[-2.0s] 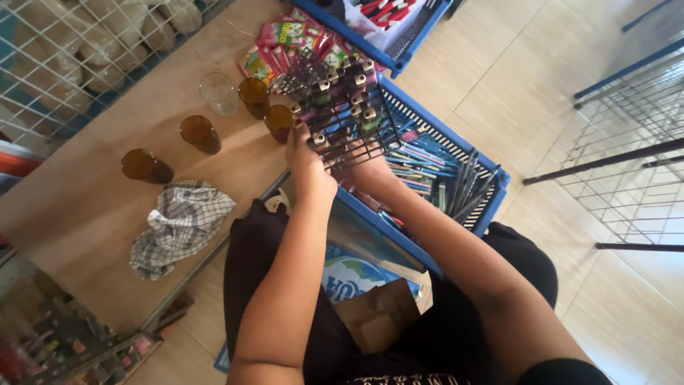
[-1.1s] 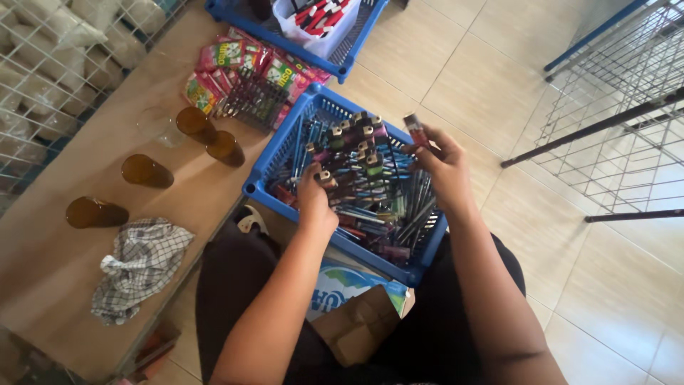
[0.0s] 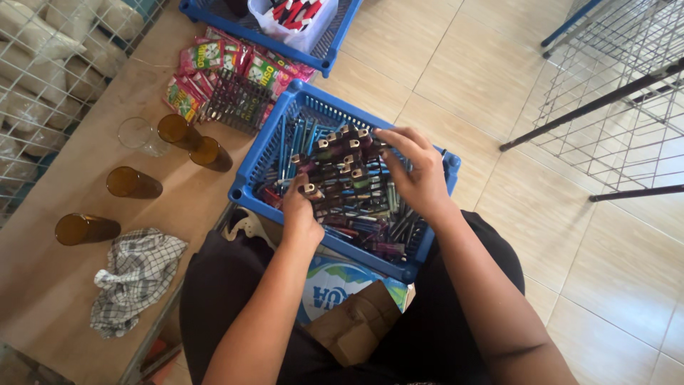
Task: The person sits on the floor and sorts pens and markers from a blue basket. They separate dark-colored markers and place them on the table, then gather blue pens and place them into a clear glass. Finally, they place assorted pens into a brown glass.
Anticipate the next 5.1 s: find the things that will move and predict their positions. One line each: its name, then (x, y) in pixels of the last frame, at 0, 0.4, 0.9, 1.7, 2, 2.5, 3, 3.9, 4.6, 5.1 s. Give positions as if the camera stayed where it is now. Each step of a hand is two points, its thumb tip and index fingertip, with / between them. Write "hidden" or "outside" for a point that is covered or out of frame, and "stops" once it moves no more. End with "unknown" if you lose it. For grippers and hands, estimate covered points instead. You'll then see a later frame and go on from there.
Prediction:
black wire rack of lighters: (344, 171) (345, 172) (345, 173) (346, 175) (325, 161) (287, 148) (247, 134) (268, 139) (324, 157) (349, 174)
purple lighter: hidden hidden hidden hidden hidden (346, 135) (346, 135) (348, 132) (385, 127) (361, 159)
left hand: (304, 173)/(311, 176) (305, 173)/(316, 170) (304, 172)/(315, 169) (306, 172)/(316, 167) (284, 162)/(291, 157) (241, 158)/(251, 154) (214, 158)/(227, 170) (224, 158)/(236, 160) (281, 164)/(289, 164) (312, 172)/(321, 168)
right hand: (386, 154)/(381, 130) (381, 146)/(380, 129) (384, 142)/(371, 134) (382, 146)/(381, 133) (394, 139)/(383, 125) (375, 197)/(373, 183) (361, 221)/(357, 202) (354, 130)/(364, 118) (410, 126)/(417, 111) (381, 166)/(380, 150)

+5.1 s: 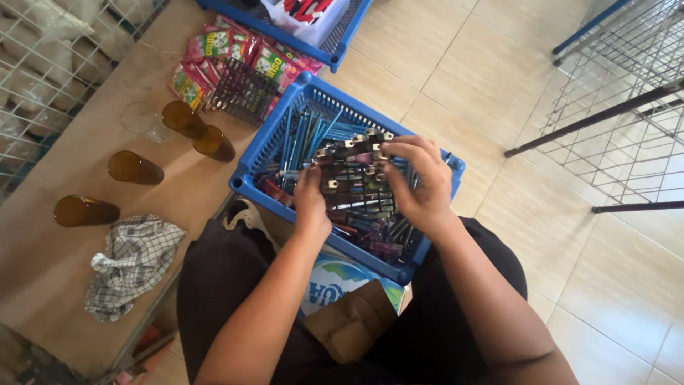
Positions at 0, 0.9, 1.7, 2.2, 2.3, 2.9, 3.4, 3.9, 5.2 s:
black wire rack of lighters: (353, 171) (351, 174) (338, 166) (341, 163) (342, 164) (345, 167) (346, 166) (347, 165) (366, 165)
purple lighter: (368, 157) (342, 162) (382, 145) (374, 153) (372, 155) (374, 152) hidden hidden hidden
left hand: (316, 167)/(325, 164) (321, 165)/(332, 164) (300, 170)/(307, 172) (301, 166)/(308, 169) (302, 166)/(309, 167) (304, 165)/(314, 161) (306, 163)/(317, 160) (305, 163)/(316, 158) (326, 159)/(336, 153)
right hand: (387, 165)/(387, 149) (362, 164)/(359, 157) (411, 142)/(412, 129) (393, 152)/(388, 142) (389, 155)/(383, 145) (387, 150)/(385, 130) (385, 150)/(381, 133) (387, 151)/(383, 131) (408, 146)/(400, 131)

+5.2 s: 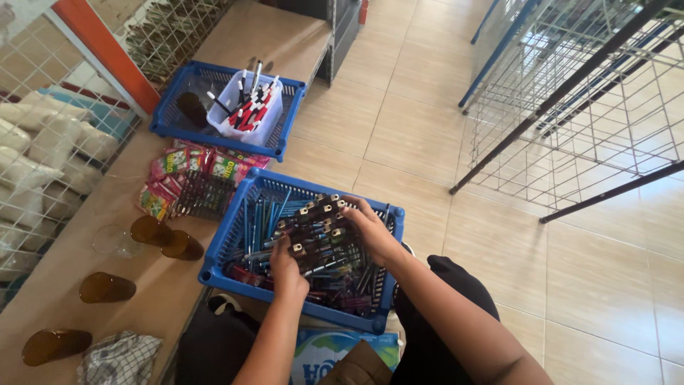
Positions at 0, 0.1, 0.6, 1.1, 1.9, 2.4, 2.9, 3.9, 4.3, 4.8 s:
black wire rack of lighters: (320, 233) (320, 232) (322, 234) (319, 229) (67, 370) outside outside outside stops
left hand: (285, 237)/(294, 229) (286, 238)/(294, 228) (286, 238)/(294, 232) (277, 233)/(284, 229) outside outside outside (42, 383)/outside (252, 246)/(242, 239) (264, 200)/(259, 194)
right hand: (346, 209)/(339, 198) (346, 208)/(339, 197) (345, 206)/(335, 196) (335, 205)/(322, 197) (341, 195)/(336, 182) (350, 198)/(343, 184) (347, 204)/(340, 188) (316, 210)/(313, 188) (335, 205)/(335, 181) (335, 220)/(337, 200)

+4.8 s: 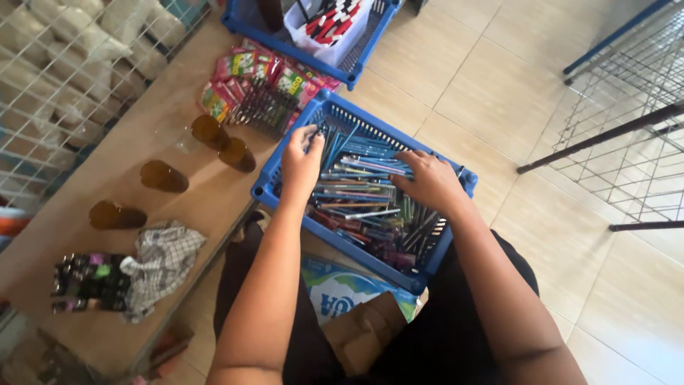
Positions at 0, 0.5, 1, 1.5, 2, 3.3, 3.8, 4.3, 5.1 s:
large bunch of blue pens: (332, 148) (332, 148) (335, 142) (336, 144) (334, 118) (269, 102) (273, 102) (327, 118) (369, 170)
left hand: (320, 136)/(315, 127) (331, 159)/(308, 149) (332, 160)/(317, 148) (331, 161)/(325, 152) (346, 123)/(349, 121) (289, 105)/(289, 103) (293, 108)/(294, 107) (341, 128)/(345, 133) (366, 158)/(376, 174)
right hand: (391, 178)/(398, 156) (385, 187)/(390, 163) (379, 203)/(384, 174) (381, 201)/(387, 177) (375, 165)/(377, 143) (353, 145)/(350, 123) (343, 150)/(353, 134) (387, 133)/(386, 133) (349, 219)/(342, 212)

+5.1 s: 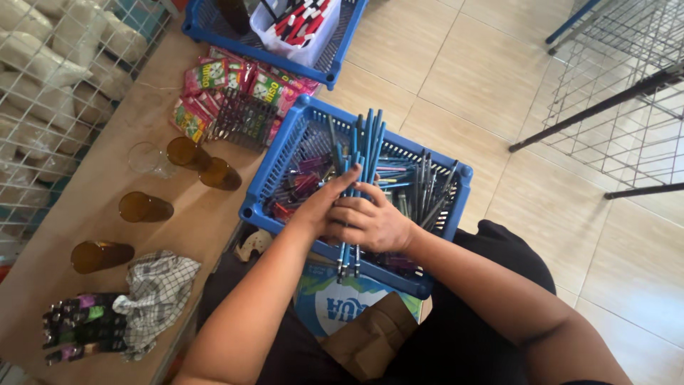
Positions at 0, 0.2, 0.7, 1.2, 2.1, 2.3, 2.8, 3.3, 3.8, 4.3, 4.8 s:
large bunch of blue pens: (356, 182) (327, 152) (352, 129) (299, 130) (265, 132) (269, 132) (270, 132) (274, 133) (273, 132) stops
left hand: (351, 169)/(364, 183) (346, 165)/(350, 167) (361, 143)/(352, 135) (334, 130)/(329, 127) (299, 138)/(296, 137) (302, 140)/(300, 138) (305, 140)/(304, 140) (307, 140)/(305, 140) (306, 140)/(305, 140) stops
right hand: (341, 235)/(333, 229) (351, 225)/(327, 218) (381, 153)/(346, 154) (384, 141)/(351, 147) (392, 189)/(373, 157) (389, 192)/(371, 157) (384, 178)/(374, 163) (382, 179)/(373, 166) (373, 181)/(373, 169) (365, 178)/(366, 166) (364, 182)/(357, 165)

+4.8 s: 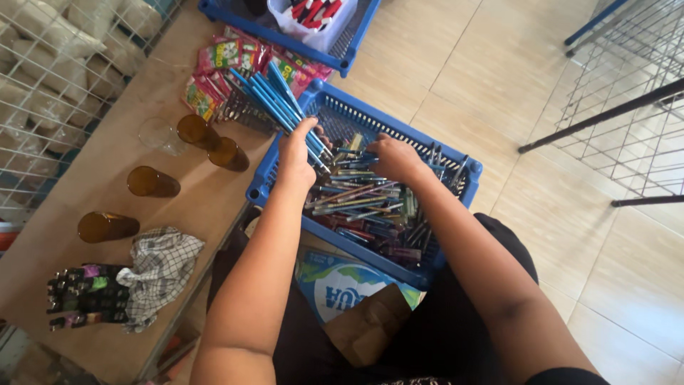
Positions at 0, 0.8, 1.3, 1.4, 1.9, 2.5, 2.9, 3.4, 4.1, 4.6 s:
large bunch of blue pens: (281, 110) (283, 111) (283, 110) (283, 110) (285, 110) (288, 109) (288, 110) (287, 110) (297, 116) (361, 147)
small handful of blue pens: hidden hidden (369, 132) (369, 135) (373, 136) (370, 144) (372, 150) (374, 140) (406, 113) (397, 173)
left hand: (314, 121)/(315, 123) (314, 119)/(314, 123) (315, 119)/(315, 124) (315, 119)/(316, 123) (315, 120)/(316, 125) (317, 119)/(318, 123) (318, 119)/(318, 123) (318, 120)/(318, 124) (326, 125)/(326, 130) (371, 160)/(379, 167)
right hand: (374, 169)/(368, 151) (373, 163)/(380, 152) (375, 147)/(383, 141) (376, 153)/(380, 139) (380, 175)/(374, 153) (378, 178)/(371, 154) (377, 176)/(374, 153) (372, 160)/(378, 144) (391, 115)/(390, 118) (368, 196)/(373, 192)

